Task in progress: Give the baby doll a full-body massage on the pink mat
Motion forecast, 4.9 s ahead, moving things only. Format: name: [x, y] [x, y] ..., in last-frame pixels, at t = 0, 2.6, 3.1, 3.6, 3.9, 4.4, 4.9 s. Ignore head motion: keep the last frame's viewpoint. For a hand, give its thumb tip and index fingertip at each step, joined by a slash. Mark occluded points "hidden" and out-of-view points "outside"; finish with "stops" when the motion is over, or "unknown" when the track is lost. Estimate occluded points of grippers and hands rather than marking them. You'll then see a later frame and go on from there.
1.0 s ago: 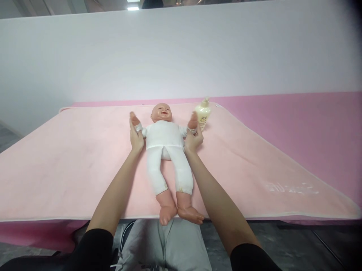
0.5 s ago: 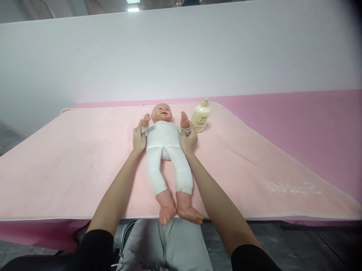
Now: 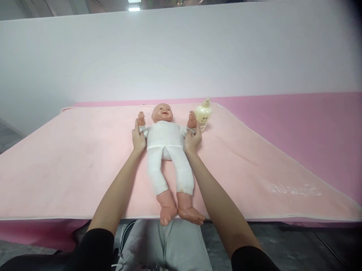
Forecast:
left hand: [141, 131]/[136, 119] [145, 135]/[146, 121] [142, 131]/[134, 120] [139, 126]/[126, 121] [147, 121]/[144, 115] [150, 122]/[149, 119] [147, 136]/[146, 132]
right hand: [190, 131]/[196, 121] [185, 134]/[186, 121] [190, 130]/[197, 124] [189, 126]/[195, 122] [182, 120]/[182, 122] [180, 120]/[180, 124] [186, 133]/[190, 135]

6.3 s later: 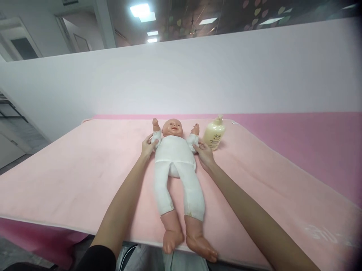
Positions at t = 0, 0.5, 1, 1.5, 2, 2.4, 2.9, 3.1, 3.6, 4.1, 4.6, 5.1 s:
left hand: [159, 140]/[154, 134] [153, 151]/[152, 149] unknown
right hand: [193, 144]/[196, 142] [196, 152]/[199, 151] [193, 143]/[190, 146] [191, 136]/[190, 145] [198, 156]/[196, 153] [194, 146]/[191, 144] [189, 134]/[190, 146] [190, 136]/[188, 144] [194, 155]/[194, 150] [192, 139]/[191, 145] [190, 139]/[189, 144] unknown

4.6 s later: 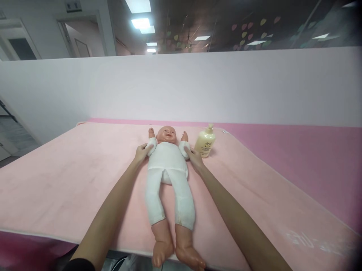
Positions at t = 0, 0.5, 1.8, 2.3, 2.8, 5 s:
left hand: [153, 145]/[152, 148] [149, 160]/[148, 155] [132, 150]/[128, 150] [133, 155]/[130, 145] [166, 222]/[174, 215] [155, 165]/[146, 152]

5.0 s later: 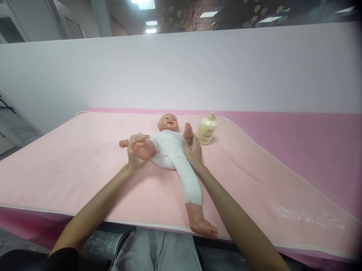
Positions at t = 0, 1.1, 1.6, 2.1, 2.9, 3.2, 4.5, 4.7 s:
left hand: [158, 151]/[149, 139] [165, 182]/[163, 186] [163, 156]/[165, 147] [160, 189]/[160, 187] [160, 172]/[154, 157] [165, 191]/[160, 184] [162, 176]/[153, 161] [162, 181]/[152, 167]

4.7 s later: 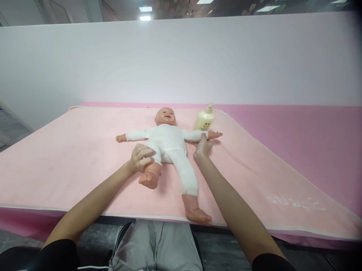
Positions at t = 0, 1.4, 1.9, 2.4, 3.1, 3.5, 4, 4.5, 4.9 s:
left hand: [160, 174]/[150, 161] [147, 149]/[142, 134] [161, 186]/[160, 183] [158, 150]/[161, 140] [159, 188]/[158, 181] [161, 161]/[163, 151] [159, 149]/[158, 133] [158, 208]/[166, 189] [150, 149]/[154, 152]
right hand: [203, 133]/[209, 132] [197, 130]/[199, 128] unknown

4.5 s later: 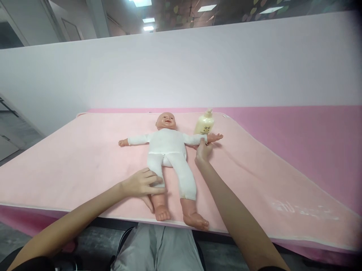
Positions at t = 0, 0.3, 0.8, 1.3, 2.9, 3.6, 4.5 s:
left hand: [157, 211]/[165, 192] [150, 153]/[155, 156] [137, 137]/[142, 138] [142, 135]/[130, 130] [143, 137]/[140, 126] unknown
right hand: [202, 138]/[209, 136] [201, 140]/[206, 137] [189, 159]/[185, 161] [180, 202]/[189, 179] [197, 156]/[202, 147] [195, 194]/[194, 191] [194, 200]/[196, 198]

